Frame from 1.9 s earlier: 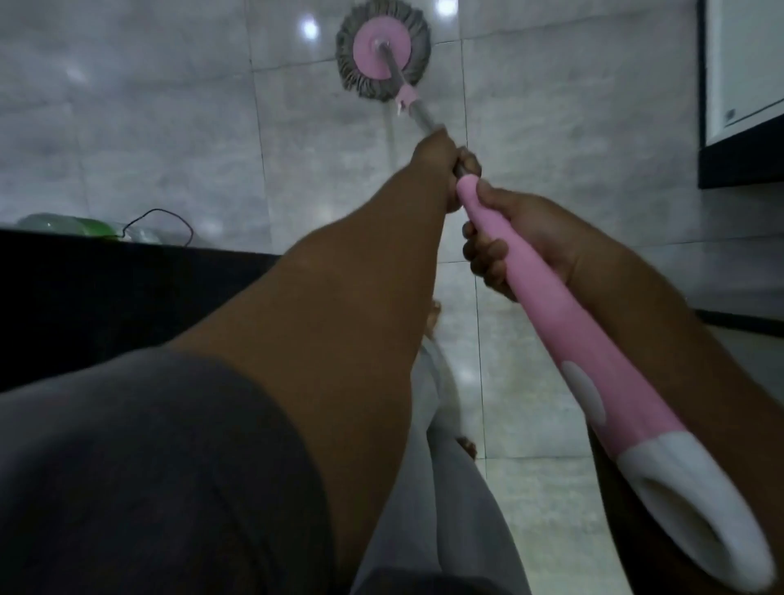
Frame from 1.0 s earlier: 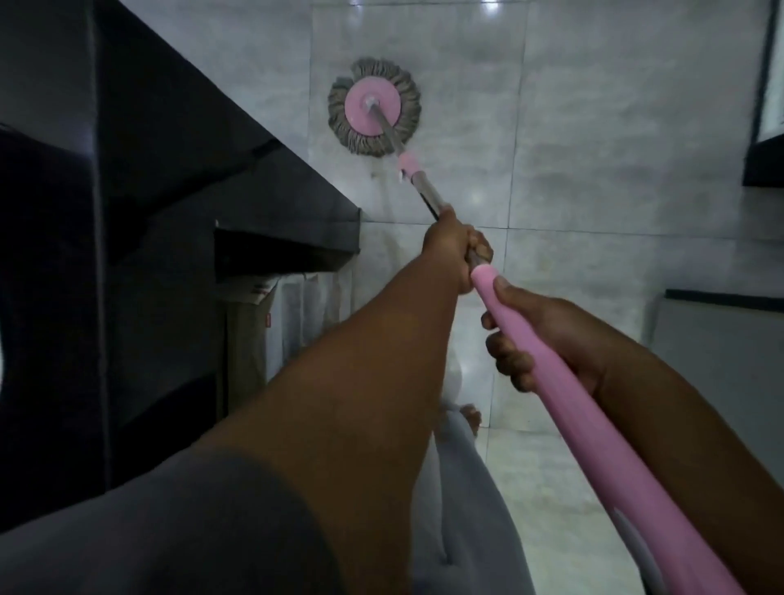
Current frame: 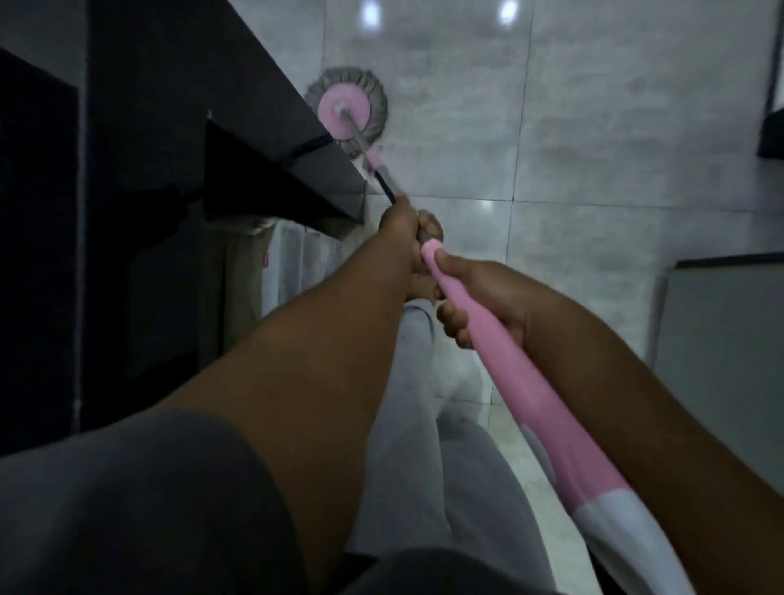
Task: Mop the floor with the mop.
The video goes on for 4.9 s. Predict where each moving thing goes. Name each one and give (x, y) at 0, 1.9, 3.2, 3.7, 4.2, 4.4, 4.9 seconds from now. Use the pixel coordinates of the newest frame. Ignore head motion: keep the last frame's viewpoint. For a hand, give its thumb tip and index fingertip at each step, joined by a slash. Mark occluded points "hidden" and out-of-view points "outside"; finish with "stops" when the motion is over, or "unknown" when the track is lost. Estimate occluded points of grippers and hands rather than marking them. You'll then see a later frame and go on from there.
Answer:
pink-handled spin mop: (431, 250) (604, 510) (686, 136) (631, 420) outside outside (536, 464)
left hand: (407, 198)/(419, 214) (580, 400)/(594, 444) unknown
right hand: (427, 250)/(433, 295) (640, 571)/(594, 583) (689, 132)/(666, 173) (663, 453)/(629, 486) outside outside (547, 459)/(529, 497)

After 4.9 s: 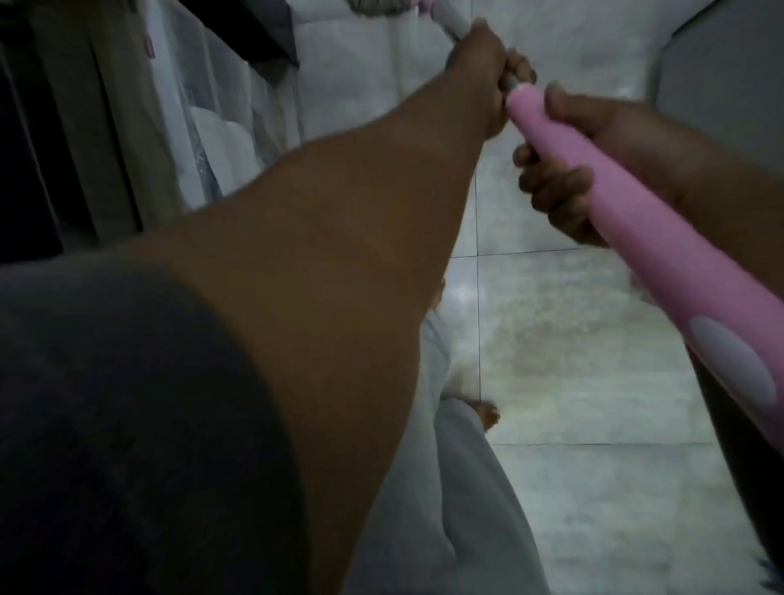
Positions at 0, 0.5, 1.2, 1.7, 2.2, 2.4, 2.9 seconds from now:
pink-handled spin mop: (523, 99) (524, 261) outside (462, 308) (416, 334) (420, 464) outside
right hand: (538, 89)/(519, 159) (541, 280)/(530, 335) outside (468, 333)/(458, 369) (411, 369)/(407, 405) (415, 514)/(414, 543) outside

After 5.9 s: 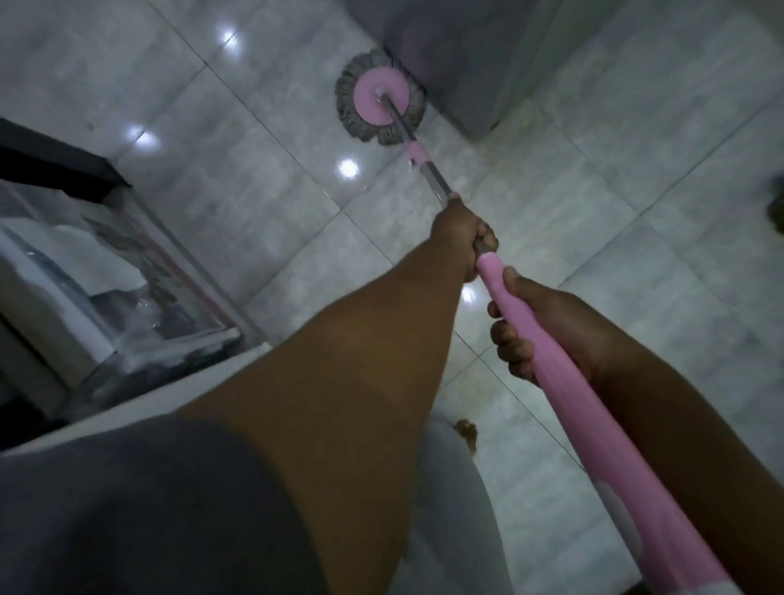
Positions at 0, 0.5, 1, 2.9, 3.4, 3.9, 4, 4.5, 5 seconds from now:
pink-handled spin mop: (489, 264) (532, 499) (391, 545) outside (668, 342) (640, 414) (648, 474) (708, 337) outside
left hand: (456, 201)/(476, 226) (481, 385)/(508, 431) (355, 439)/(365, 470) (652, 460)/(677, 517) (653, 274)/(667, 308) (633, 321)/(641, 361) (637, 376)/(643, 416) (700, 263)/(701, 295) (780, 87)/outside
right hand: (502, 263)/(497, 314) (545, 552)/outside outside outside (707, 355)/(654, 392) (689, 447)/(624, 471) (708, 523)/(631, 547) (778, 349)/(702, 380) outside

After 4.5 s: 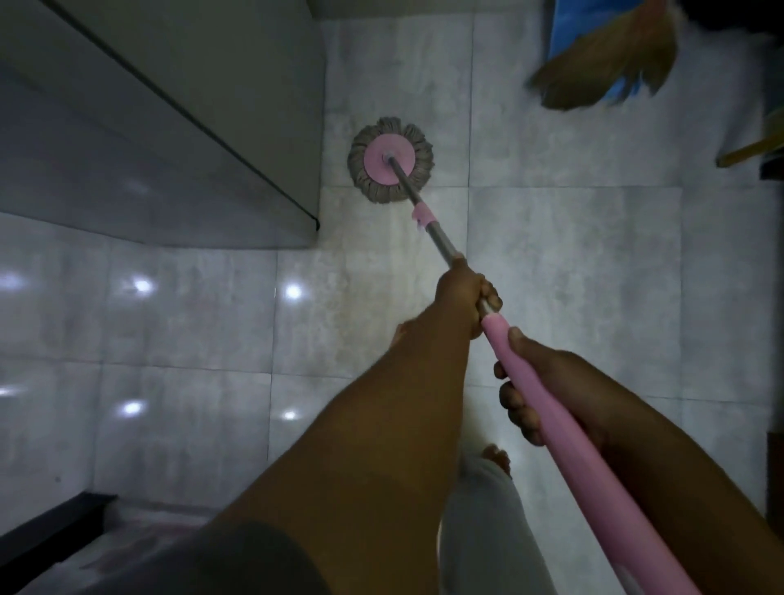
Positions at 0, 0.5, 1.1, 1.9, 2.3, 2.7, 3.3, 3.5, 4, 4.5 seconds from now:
pink-handled spin mop: (494, 324) (419, 140) (543, 417) (560, 302) (540, 158) (573, 280) outside (743, 576) (759, 366) outside
left hand: (467, 255)/(482, 282) (409, 108)/(415, 120) (519, 326)/(533, 363) (537, 232)/(553, 263) (453, 278)/(448, 281) (487, 299)/(485, 311) (689, 518)/(705, 579) (691, 444)/(713, 496) (724, 289)/(738, 321) outside
right hand: (503, 330)/(494, 381) (419, 124)/(414, 166) (571, 446)/(540, 486) (581, 303)/(553, 346) (571, 143)/(551, 176) (619, 288)/(584, 328) outside outside outside/(771, 420) outside

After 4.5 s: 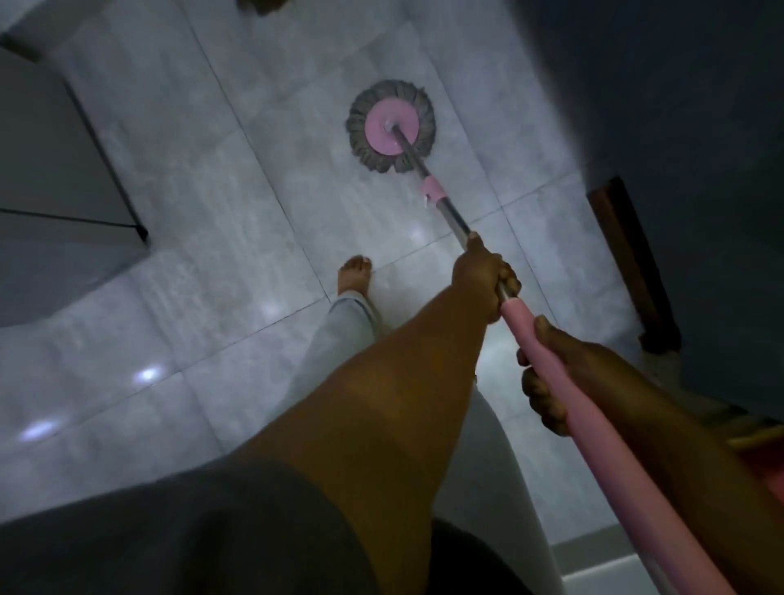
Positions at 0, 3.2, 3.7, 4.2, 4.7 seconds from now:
pink-handled spin mop: (514, 309) (544, 359) (601, 472) (287, 244) (327, 277)
left hand: (483, 233)/(501, 263) (503, 281)/(522, 312) (549, 359)/(577, 393) (274, 207)/(281, 219) (306, 237)/(317, 251)
right hand: (529, 322)/(512, 367) (557, 384)/(549, 422) outside/(615, 569) (278, 294)/(285, 292) (321, 326)/(330, 330)

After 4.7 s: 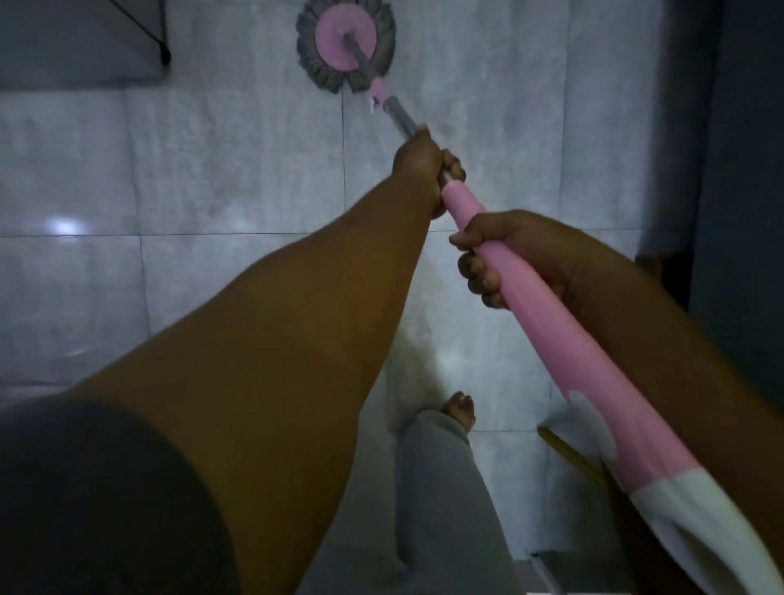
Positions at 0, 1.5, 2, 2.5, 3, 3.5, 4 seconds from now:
pink-handled spin mop: (456, 194) (327, 54) (508, 385) (545, 462) (283, 155) (368, 294) (503, 517)
left hand: (426, 141)/(440, 162) (360, 279)/(361, 282) (461, 292)/(483, 321) (494, 351)/(514, 380) (259, 111)/(273, 127) (335, 225)/(352, 249) (443, 392)/(467, 425)
right hand: (449, 245)/(459, 254) (297, 35)/(296, 66) (522, 422)/(523, 462) (564, 504)/(561, 555) (260, 144)/(276, 185) (355, 304)/(366, 350) (507, 589)/outside

